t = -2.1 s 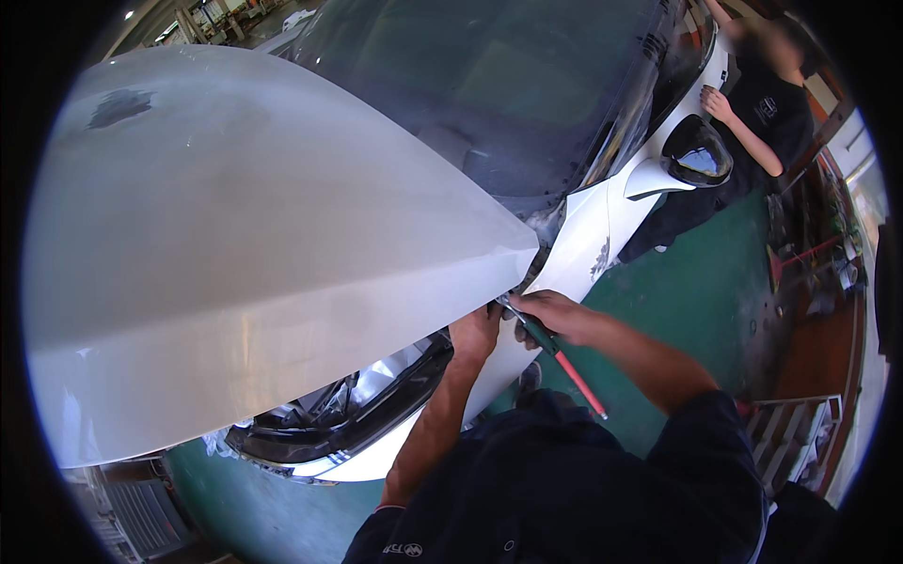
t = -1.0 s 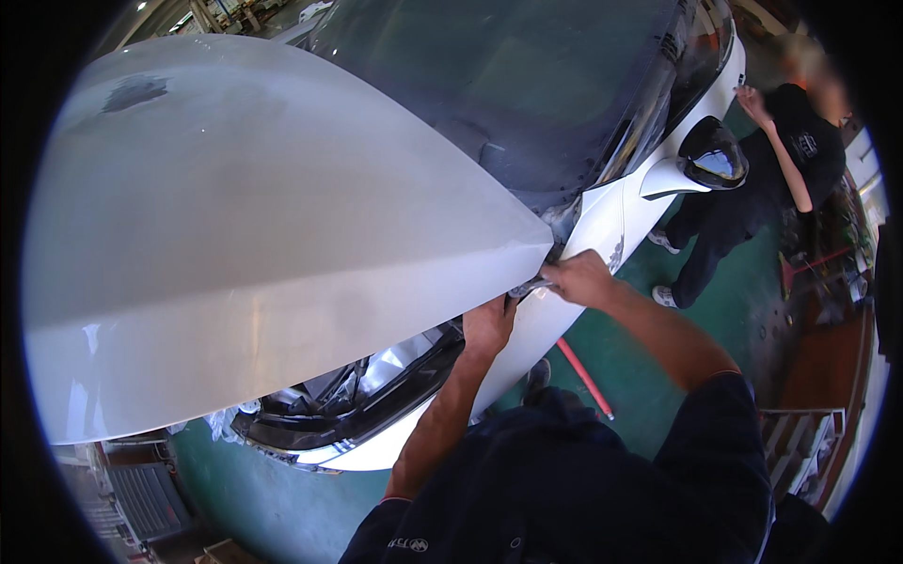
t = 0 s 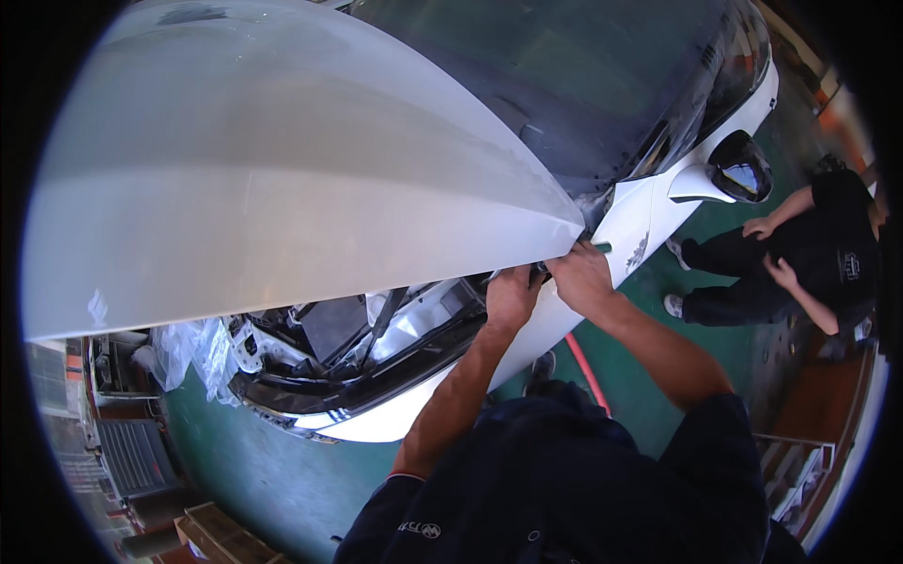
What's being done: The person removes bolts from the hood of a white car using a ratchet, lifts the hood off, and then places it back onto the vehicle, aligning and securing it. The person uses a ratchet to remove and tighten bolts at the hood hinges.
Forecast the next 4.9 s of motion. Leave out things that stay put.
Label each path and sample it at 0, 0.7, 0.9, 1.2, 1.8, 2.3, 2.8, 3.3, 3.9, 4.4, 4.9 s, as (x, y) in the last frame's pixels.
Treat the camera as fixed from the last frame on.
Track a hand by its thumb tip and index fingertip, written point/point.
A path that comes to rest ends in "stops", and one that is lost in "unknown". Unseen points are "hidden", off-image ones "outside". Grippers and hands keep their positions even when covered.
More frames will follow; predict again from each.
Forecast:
green-handled ratchet wrench: (570, 259) (569, 257) (564, 274) (571, 259) (563, 272) (570, 255) (563, 273) (550, 297) (572, 254) (570, 262) (555, 295)
right hand: (558, 264)/(548, 252) (554, 266)/(549, 253) (554, 283)/(552, 272) (553, 267)/(551, 255) (550, 279)/(549, 269) (545, 265)/(541, 252) (550, 275)/(548, 268) (540, 286)/(542, 278) (551, 259)/(546, 251) (551, 268)/(549, 258) (547, 290)/(545, 280)

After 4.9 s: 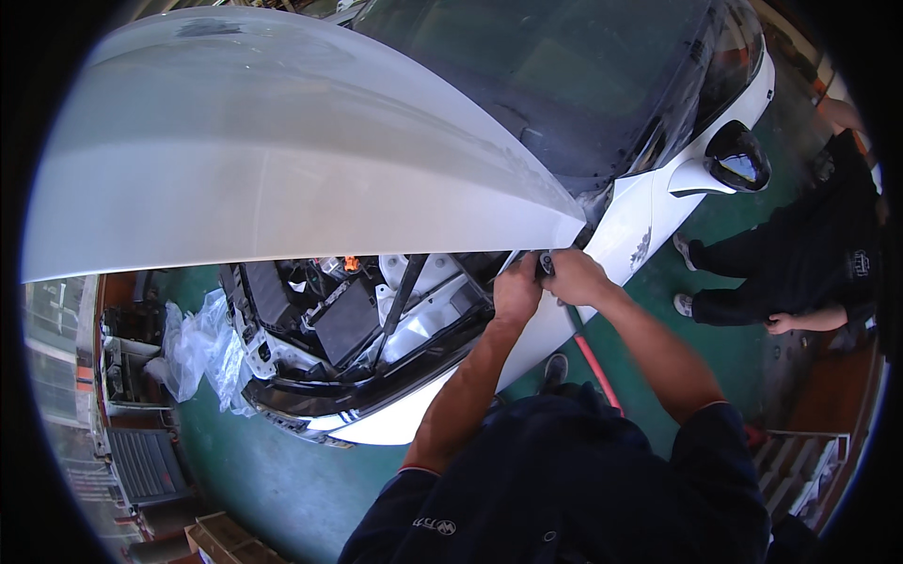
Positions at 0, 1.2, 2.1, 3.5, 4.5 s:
green-handled ratchet wrench: (562, 292) (572, 278) (564, 282) (558, 292) (570, 267)

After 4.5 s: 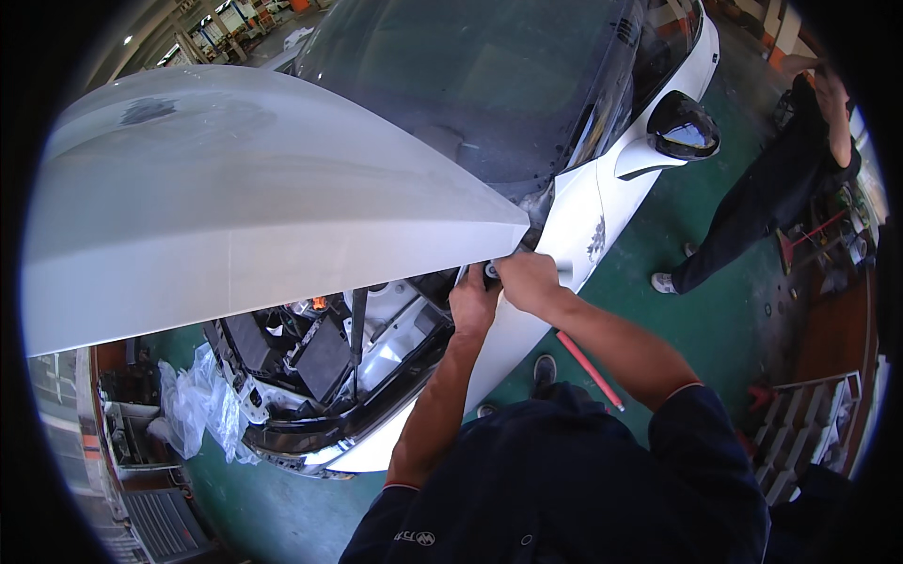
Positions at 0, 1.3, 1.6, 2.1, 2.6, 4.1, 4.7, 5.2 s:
green-handled ratchet wrench: (525, 271) (577, 310) (578, 316) (578, 318) (591, 321) (521, 283) (556, 265) (561, 286)
left hand: (496, 280)/(481, 255) (490, 287)/(489, 280) (491, 285)/(482, 283) (486, 289)/(491, 279) (416, 277)/(409, 264) (475, 296)/(477, 284) (475, 292)/(478, 281) (477, 278)/(494, 266)
right hand: (506, 279)/(504, 271) (569, 319)/(571, 302) (570, 324)/(572, 309) (571, 323)/(572, 309) (583, 330)/(584, 315) (524, 291)/(512, 283) (545, 282)/(530, 272) (552, 302)/(537, 289)

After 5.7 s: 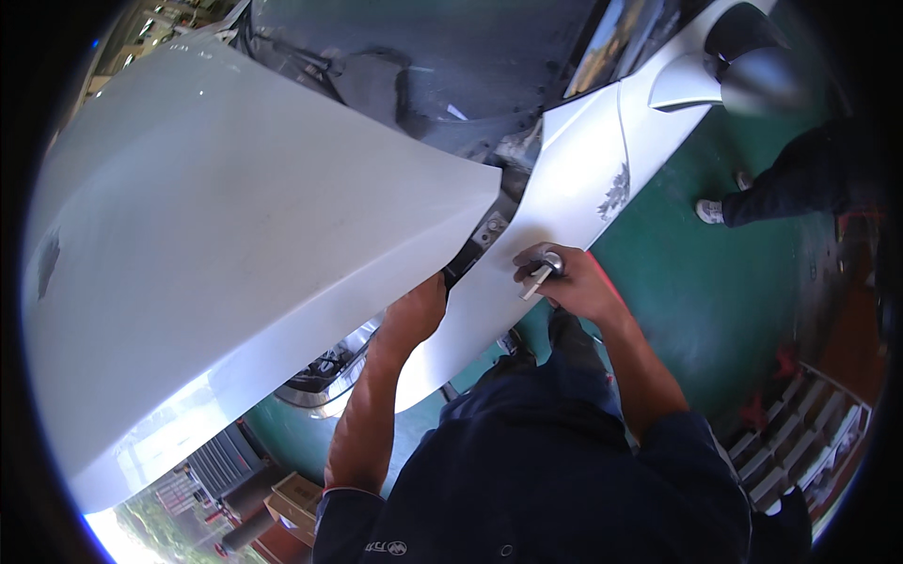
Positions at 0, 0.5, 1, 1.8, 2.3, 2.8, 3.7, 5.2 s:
green-handled ratchet wrench: (549, 268) (515, 263) (523, 239) (514, 278) (525, 290) (581, 308) (536, 250) (522, 245)
left hand: (435, 277)/(445, 247) (440, 284)/(445, 269) (443, 279)/(445, 264) (470, 293)/(450, 269) (468, 292)/(444, 255) (473, 302)/(462, 284) (444, 290)/(442, 288) (478, 279)/(497, 287)
right hand: (530, 283)/(519, 266) (510, 271)/(497, 252) (510, 258)/(499, 249) (490, 273)/(510, 271) (502, 294)/(517, 280) (558, 314)/(564, 299) (521, 248)/(505, 227) (503, 253)/(507, 235)

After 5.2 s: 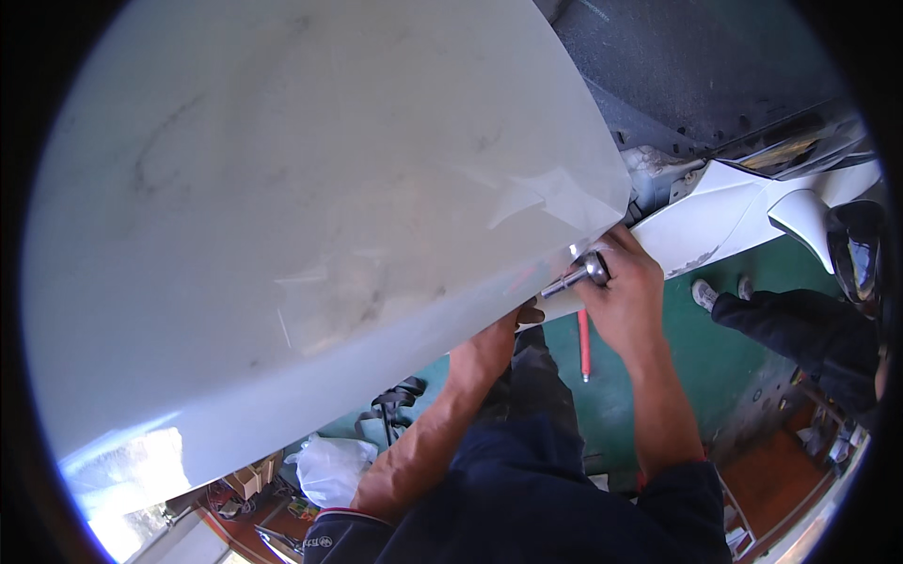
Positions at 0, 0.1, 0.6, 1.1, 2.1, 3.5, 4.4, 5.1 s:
green-handled ratchet wrench: (593, 271) (593, 271) (599, 288) (640, 319) (639, 294) (616, 242) (633, 241) (623, 269)
left hand: (517, 280)/(528, 295) (519, 285)/(526, 291) (511, 303)/(514, 305) (508, 298)/(516, 302) (517, 275)/(530, 294) (529, 270)/(536, 291) (530, 268)/(539, 288) (537, 266)/(545, 286)
right hand: (566, 267)/(580, 250) (568, 268)/(580, 249) (580, 282)/(582, 254) (596, 299)/(611, 271) (618, 305)/(635, 260) (581, 243)/(610, 226) (604, 254)/(610, 219) (584, 240)/(612, 234)

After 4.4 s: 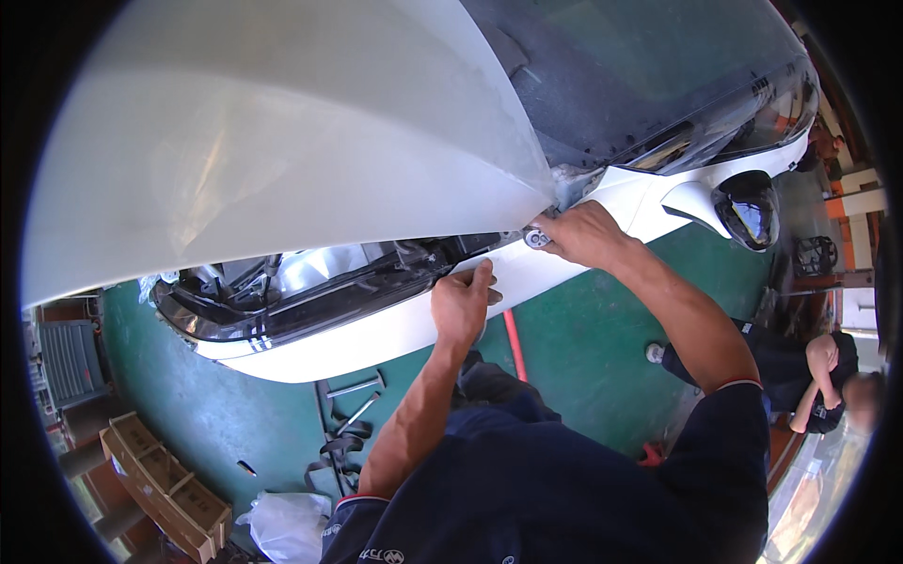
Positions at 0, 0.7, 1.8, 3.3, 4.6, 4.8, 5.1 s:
green-handled ratchet wrench: (560, 234) (556, 252) (574, 229) (557, 249) (571, 381) (562, 384) (546, 393)
left hand: (485, 262)/(491, 283) (490, 260)/(495, 280) (492, 259)/(495, 280) (490, 260)/(495, 281) (499, 248)/(499, 268) (496, 251)/(495, 267) (482, 257)/(480, 271)
right hand: (540, 246)/(541, 221) (526, 232)/(544, 230) (547, 229)/(553, 221) (528, 240)/(531, 234) (570, 365)/(563, 356) (557, 369)/(551, 365) (536, 386)/(535, 382)

